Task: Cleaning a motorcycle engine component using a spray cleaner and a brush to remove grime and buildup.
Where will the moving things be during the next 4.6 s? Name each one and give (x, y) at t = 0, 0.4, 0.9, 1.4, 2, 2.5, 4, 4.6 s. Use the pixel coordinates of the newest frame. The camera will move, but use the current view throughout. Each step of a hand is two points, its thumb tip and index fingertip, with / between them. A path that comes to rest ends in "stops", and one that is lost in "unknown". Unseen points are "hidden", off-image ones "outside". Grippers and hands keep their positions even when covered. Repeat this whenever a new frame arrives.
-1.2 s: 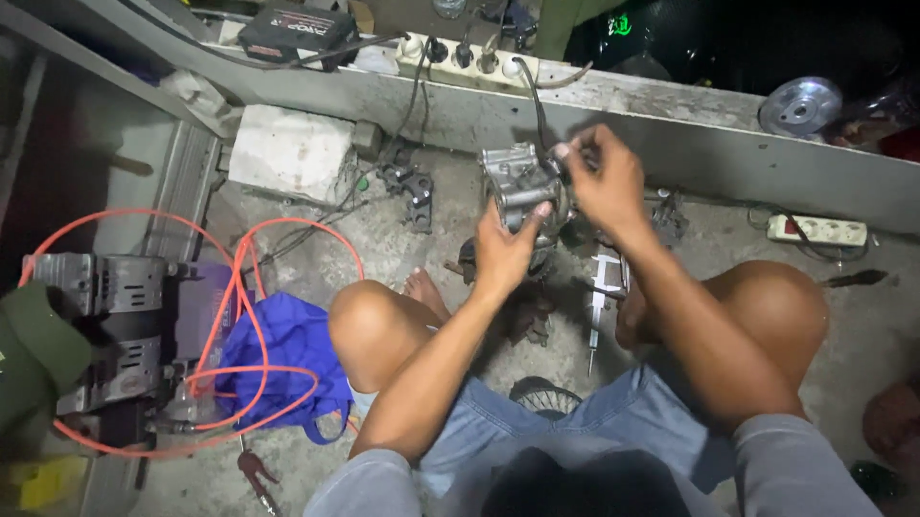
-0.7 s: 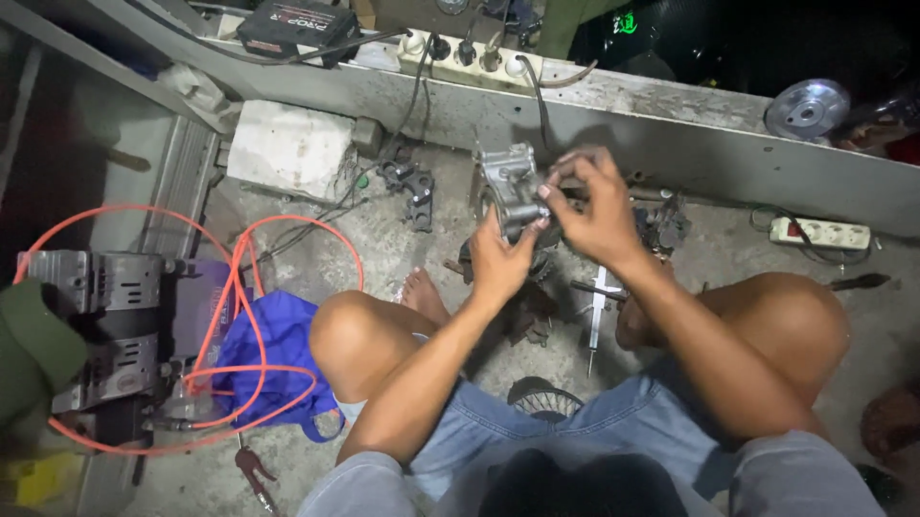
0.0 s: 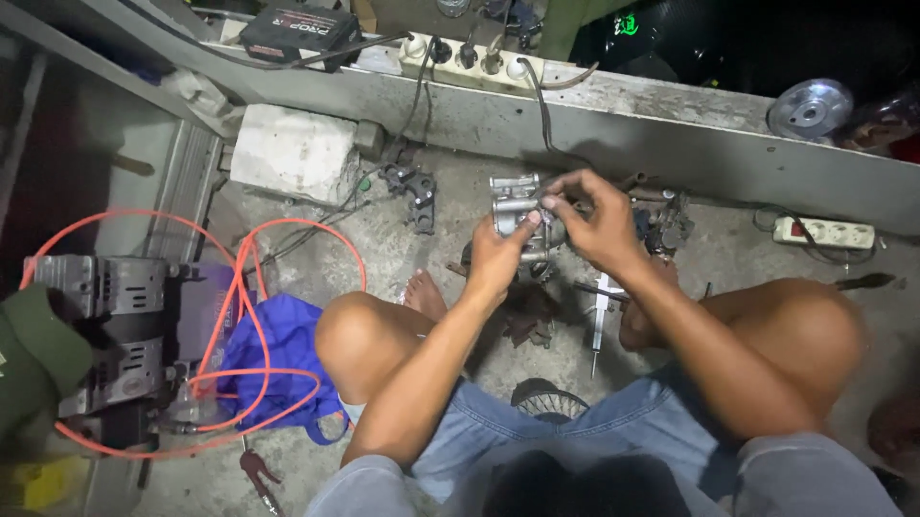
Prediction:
left hand: (541, 214)/(527, 217) (542, 212)/(526, 215) (547, 221)/(532, 221) (541, 224)/(525, 224) (556, 233)/(534, 232) (552, 230)/(528, 230) (544, 219)/(528, 222) (545, 221)/(529, 223)
right hand: (542, 200)/(549, 191) (551, 197)/(561, 192) (564, 171)/(571, 164) (554, 203)/(561, 202) (557, 212)/(567, 209) (565, 224)/(565, 204) (553, 198)/(556, 202) (553, 198)/(554, 200)

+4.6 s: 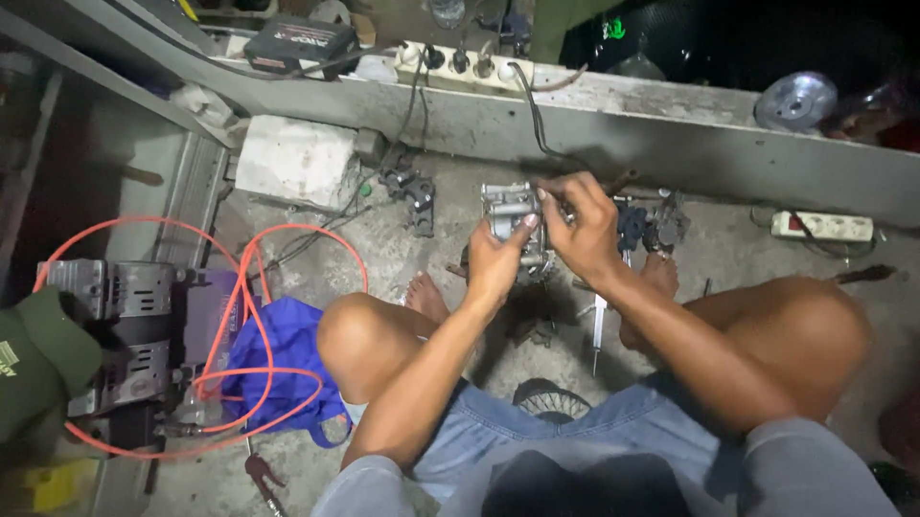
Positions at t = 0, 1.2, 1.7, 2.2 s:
left hand: (538, 216)/(523, 219) (517, 201)/(512, 210) (513, 197)/(512, 208) (510, 210)/(509, 202)
right hand: (545, 192)/(545, 194) (530, 233)/(530, 234) (527, 244)/(519, 244) (546, 237)/(527, 239)

